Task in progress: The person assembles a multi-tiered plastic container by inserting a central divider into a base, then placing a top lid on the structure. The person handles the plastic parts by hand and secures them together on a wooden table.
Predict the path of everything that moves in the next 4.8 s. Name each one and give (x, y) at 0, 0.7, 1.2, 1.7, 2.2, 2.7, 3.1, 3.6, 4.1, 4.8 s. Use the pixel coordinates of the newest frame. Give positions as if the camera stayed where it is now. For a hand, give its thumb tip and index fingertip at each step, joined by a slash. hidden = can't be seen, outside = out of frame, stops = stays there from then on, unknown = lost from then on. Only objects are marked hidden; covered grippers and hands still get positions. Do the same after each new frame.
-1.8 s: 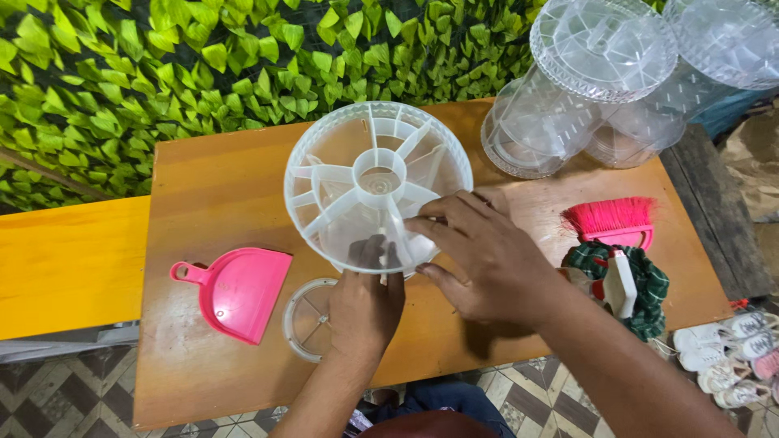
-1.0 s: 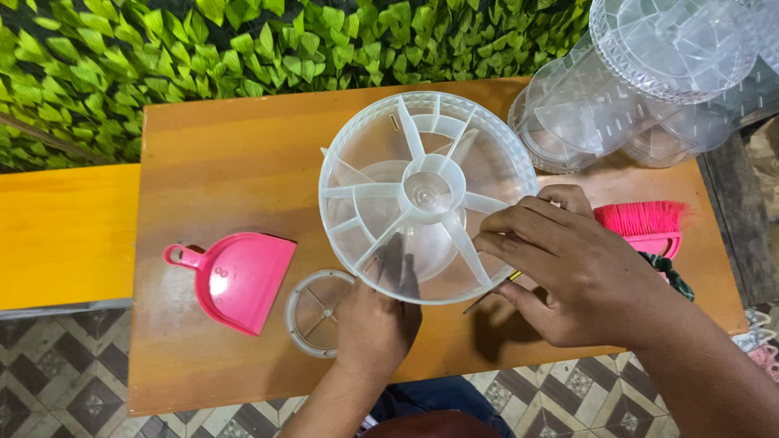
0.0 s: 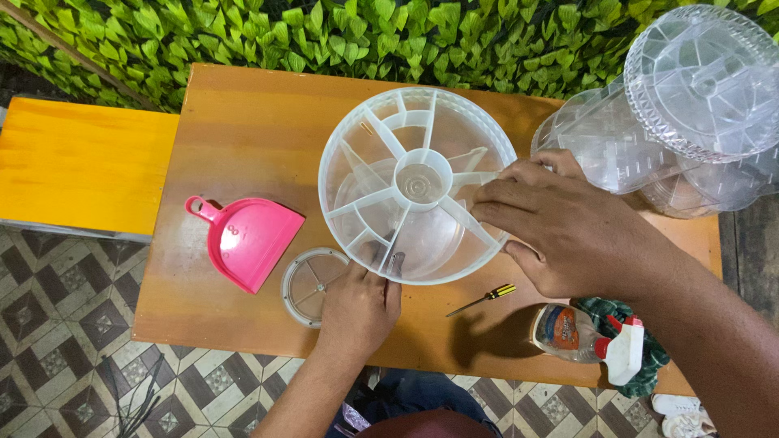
clear plastic tiered organizer with open compartment tray: (417, 189) (411, 187) (430, 187) (430, 187) (430, 187) (430, 187) (430, 187) (430, 187) (430, 187) (444, 187)
left hand: (397, 278)/(396, 251) (400, 279)/(401, 254) (395, 285)/(382, 257) (238, 251)/(231, 243) (232, 278)/(228, 264) (233, 278)/(233, 262) (223, 265)/(222, 253) (306, 284)/(315, 265) (423, 279)/(422, 285) (410, 275)/(422, 278)
right hand: (505, 254)/(473, 208) (504, 263)/(461, 188) (447, 237)/(439, 166) (239, 275)/(240, 261) (246, 250)/(245, 242) (247, 242)/(246, 236) (235, 233)/(239, 230) (359, 312)/(364, 298) (451, 260)/(458, 254) (432, 263)/(437, 258)

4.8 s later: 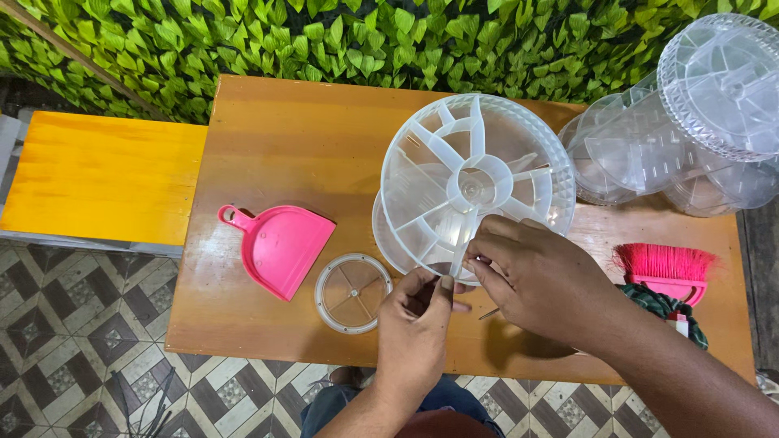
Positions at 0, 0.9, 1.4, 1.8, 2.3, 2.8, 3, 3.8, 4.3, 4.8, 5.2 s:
clear plastic tiered organizer with open compartment tray: (475, 192) (466, 198) (463, 199) (464, 201) (464, 208) (466, 206) (461, 205) (460, 206) (456, 206) (465, 201) (447, 184)
left hand: (447, 280)/(457, 282) (446, 273)/(442, 269) (439, 276)/(440, 272) (438, 288)/(437, 277) (420, 280)/(428, 271) (424, 271)/(434, 271) (422, 269)/(431, 271) (422, 271)/(430, 273) (372, 289)/(395, 261) (419, 288)/(423, 274) (374, 248)/(381, 224)
right hand: (473, 268)/(476, 262) (486, 298)/(464, 288) (487, 309)/(455, 281) (492, 320)/(449, 290) (497, 326)/(448, 292) (499, 317)/(448, 295) (496, 323)/(448, 295) (522, 268)/(520, 233) (510, 151)/(488, 147) (537, 157)/(506, 186) (548, 203)/(515, 214)

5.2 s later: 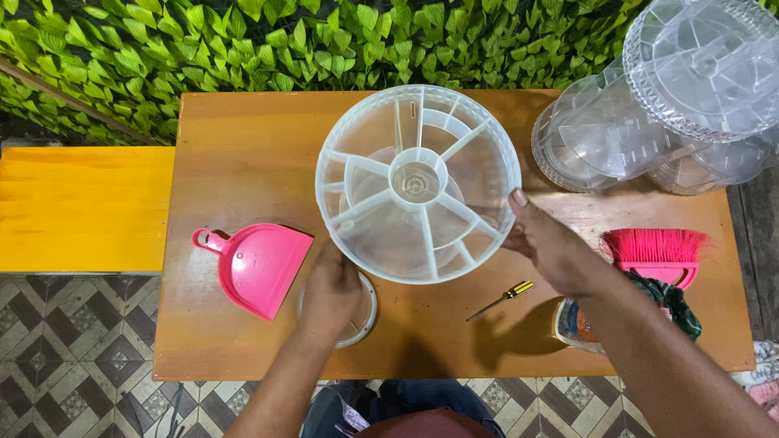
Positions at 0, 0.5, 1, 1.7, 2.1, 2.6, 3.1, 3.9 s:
clear plastic tiered organizer with open compartment tray: (417, 185) (401, 174) (404, 178) (404, 178) (404, 178) (405, 181) (394, 181) (388, 201)
left hand: (350, 257)/(354, 231) (342, 235)/(326, 206) (383, 288)/(349, 272) (387, 297)/(374, 317) (405, 293)/(392, 314) (432, 272)/(452, 267) (404, 264)/(429, 249) (382, 289)/(410, 281)
right hand: (522, 196)/(494, 207) (523, 204)/(470, 199) (527, 216)/(553, 220) (526, 257)/(544, 281) (507, 264)/(532, 286) (480, 273)/(472, 236) (442, 278)/(443, 262) (428, 293)/(426, 272)

